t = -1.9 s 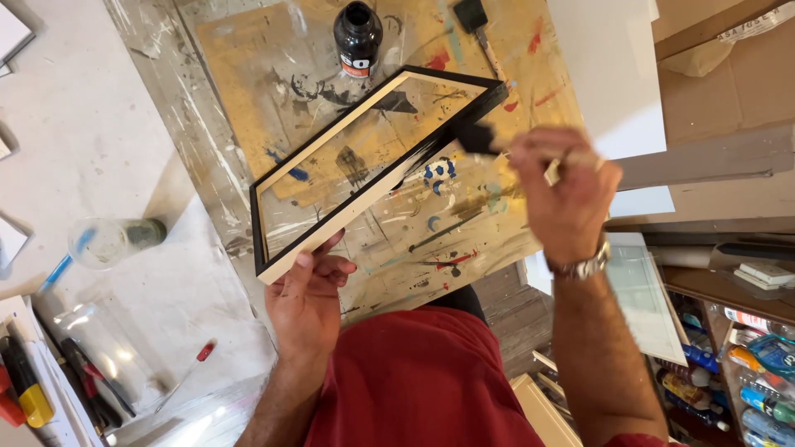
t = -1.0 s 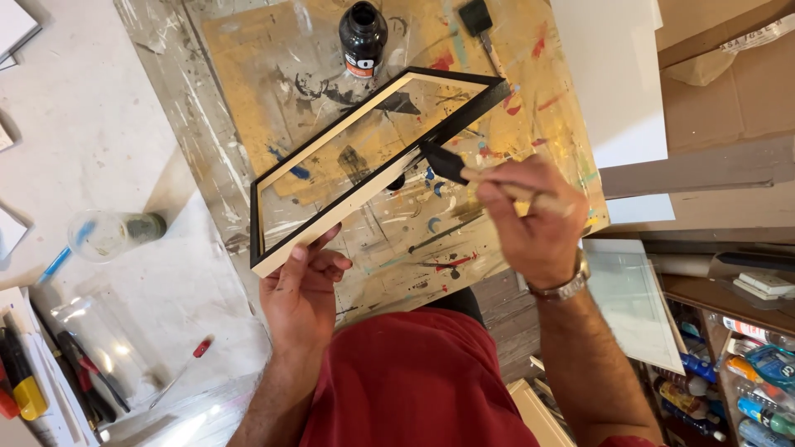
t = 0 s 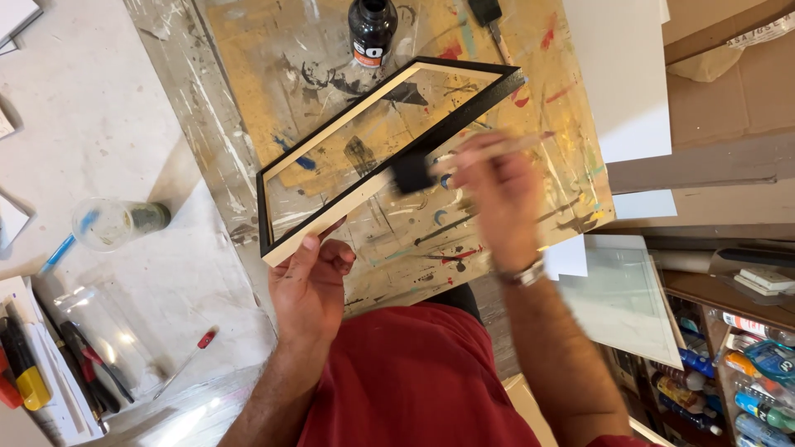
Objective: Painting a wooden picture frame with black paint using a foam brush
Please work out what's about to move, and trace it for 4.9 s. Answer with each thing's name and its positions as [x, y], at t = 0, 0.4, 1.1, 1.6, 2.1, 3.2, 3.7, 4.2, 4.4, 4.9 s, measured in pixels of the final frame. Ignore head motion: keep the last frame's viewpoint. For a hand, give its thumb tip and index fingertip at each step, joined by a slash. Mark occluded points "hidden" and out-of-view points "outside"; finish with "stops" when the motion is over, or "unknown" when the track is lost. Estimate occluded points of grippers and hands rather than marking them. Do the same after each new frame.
black foam brush with wooden handle: [460, 159] [503, 141] [502, 176] [423, 191] [461, 218] [413, 267] [393, 279] [542, 129] [391, 271] [418, 220]
left hand: [317, 243]/[313, 235] [316, 242]/[311, 235] [287, 278]/[309, 250] [288, 285]/[312, 236] [307, 288]/[324, 239] [299, 290]/[325, 262] [300, 291]/[327, 266] [302, 280]/[333, 259] [301, 287]/[323, 269] [306, 285]/[311, 291]
right hand: [472, 149]/[463, 151] [514, 132]/[506, 131] [506, 173]/[501, 173] [418, 190]/[414, 181] [457, 217]/[459, 209] [407, 270]/[414, 270] [393, 276]/[396, 291] [542, 113]/[546, 123] [372, 307]/[398, 306] [419, 213]/[417, 211]

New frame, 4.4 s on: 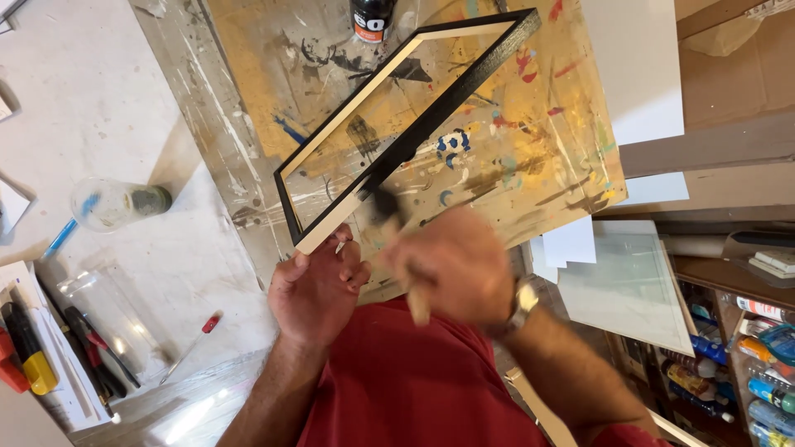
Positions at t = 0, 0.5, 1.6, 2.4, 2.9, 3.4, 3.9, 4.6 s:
wooden picture frame: [391, 119] [391, 118] [397, 119] [397, 120] [397, 121] [398, 121] [401, 129] [380, 143]
black foam brush with wooden handle: [397, 242] [426, 189] [432, 217] [423, 224] [537, 126] [386, 292] [665, 25] [542, 215]
left hand: [306, 264]/[328, 245] [311, 263]/[316, 269] [313, 245]/[324, 264] [310, 241]/[325, 260] [314, 244]/[302, 280] [317, 243]/[315, 296] [319, 250]/[313, 300] [323, 249]/[339, 255]
right hand: [378, 279]/[405, 278] [426, 182]/[423, 180] [435, 210]/[431, 213] [425, 220]/[418, 222] [541, 124]/[533, 140] [386, 301]/[384, 296] [689, 8]/[710, 37] [565, 210]/[554, 213]

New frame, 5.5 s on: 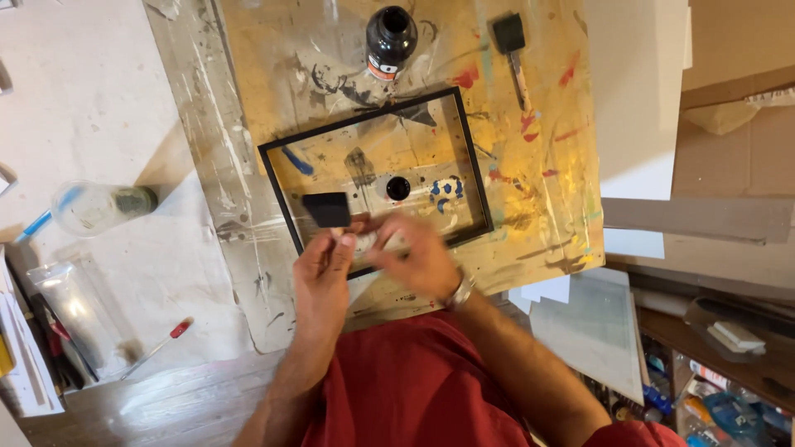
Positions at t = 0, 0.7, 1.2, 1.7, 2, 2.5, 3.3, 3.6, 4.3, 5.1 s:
black foam brush with wooden handle: [335, 230] [353, 201] [347, 185] [379, 161] [402, 154] [447, 165] [447, 179] [445, 180] [430, 175] [377, 174]
black paint bottle: [390, 43] [388, 42] [517, 103] [551, 207] [525, 217] [503, 225] [496, 232] [493, 233] [490, 226] [412, 32]
small black bottle cap: [397, 189] [397, 189] [397, 189] [397, 187] [425, 186] [458, 205] [457, 217] [457, 218] [447, 213] [394, 202]
left hand: [351, 236]/[358, 235] [368, 214]/[354, 214] [352, 222]/[366, 233] [400, 205]/[391, 174] [428, 205]/[423, 172] [456, 226]/[455, 190] [455, 237]/[455, 200] [453, 239]/[453, 202] [444, 233]/[444, 200] [399, 218]/[387, 189]
right hand: [355, 254]/[366, 248] [362, 67]/[392, 13] [483, 121]/[538, 63] [513, 218]/[582, 174] [495, 234]/[556, 182] [484, 244]/[513, 189] [485, 253]/[501, 202] [485, 254]/[499, 204] [468, 250]/[487, 194] [380, 57]/[419, 12]

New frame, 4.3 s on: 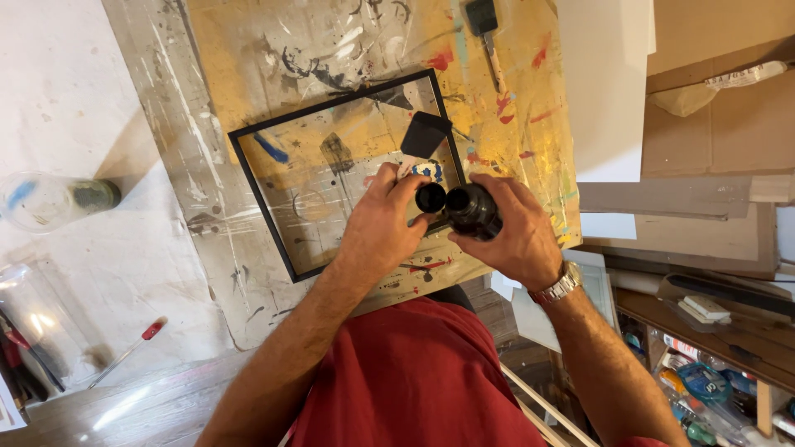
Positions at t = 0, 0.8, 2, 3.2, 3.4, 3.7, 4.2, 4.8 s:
black foam brush with wooden handle: [411, 159] [357, 163] [395, 200] [528, 186] [515, 171] [523, 173] [404, 226] [290, 217]
black paint bottle: [473, 211] [385, 15] [380, 44] stops
small black bottle cap: [430, 197] [376, 192] stops
left hand: [428, 218]/[426, 184] [381, 207]/[368, 178] [393, 250]/[388, 279] [258, 248]/[267, 257] [266, 243]/[273, 252] [278, 233]/[271, 237] [261, 243]/[266, 228] [257, 235]/[269, 228]
right hand: [452, 234]/[469, 175] [356, 40]/outside [399, 226]/[382, 213] [551, 185]/[532, 185] [543, 162]/[524, 165] [552, 163]/[531, 166] [436, 194]/[415, 201] [311, 188]/[294, 202]

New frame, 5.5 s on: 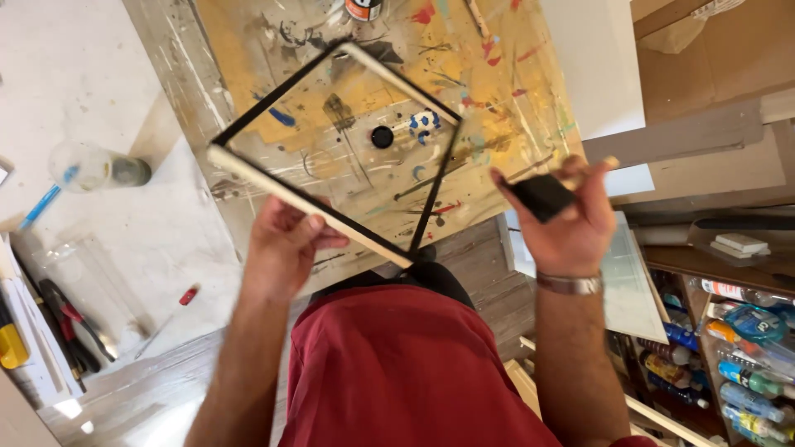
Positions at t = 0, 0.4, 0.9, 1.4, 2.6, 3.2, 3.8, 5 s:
wooden picture frame: [345, 149] [364, 169] [381, 135] [384, 132] [386, 126] [388, 123] [386, 132] [388, 132]
black foam brush with wooden handle: [565, 186] [629, 213] [588, 187] [485, 170] [416, 150] [428, 142] [514, 160] [456, 229]
left hand: [320, 220]/[311, 201] [418, 216]/[402, 207] [394, 187]/[404, 221] [400, 189]/[395, 230] [383, 197]/[385, 231] [383, 194]/[388, 222] [380, 195]/[388, 241] [405, 211]/[410, 187]
right hand: [604, 161]/[569, 161] [664, 219]/[649, 208] [604, 191]/[600, 180] [479, 179]/[480, 182] [422, 156]/[418, 153] [438, 153]/[431, 151] [513, 152]/[513, 156] [442, 249]/[441, 233]

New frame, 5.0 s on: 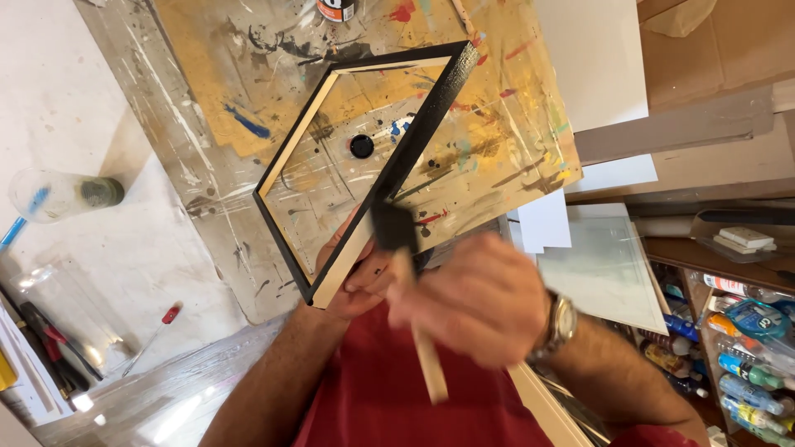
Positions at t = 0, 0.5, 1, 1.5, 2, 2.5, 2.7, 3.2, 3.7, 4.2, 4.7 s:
wooden picture frame: [356, 156] [362, 160] [365, 160] [363, 157] [365, 158] [368, 153] [369, 155] [371, 160] [370, 161] [373, 155] [372, 163]
black foam brush with wooden handle: [410, 292] [541, 82] [527, 119] [509, 160] [491, 174] [432, 239] [423, 273] [453, 249] [398, 306] [446, 269] [541, 124]
left hand: [373, 246]/[376, 222] [369, 235]/[377, 210] [365, 238]/[370, 201] [363, 228]/[366, 199] [362, 258]/[381, 189] [379, 247]/[387, 177] [362, 243]/[392, 178] [372, 252]/[396, 183] [364, 247]/[388, 198] [367, 244]/[401, 181] [374, 250]/[401, 188]
right hand: [395, 315]/[393, 297] [566, 66]/[547, 68] [551, 110]/[532, 103] [533, 151]/[517, 143] [506, 168]/[490, 160] [444, 235]/[434, 231] [434, 272]/[420, 259] [456, 251]/[443, 240] [405, 312]/[391, 293] [457, 269]/[444, 261] [556, 106]/[539, 114]

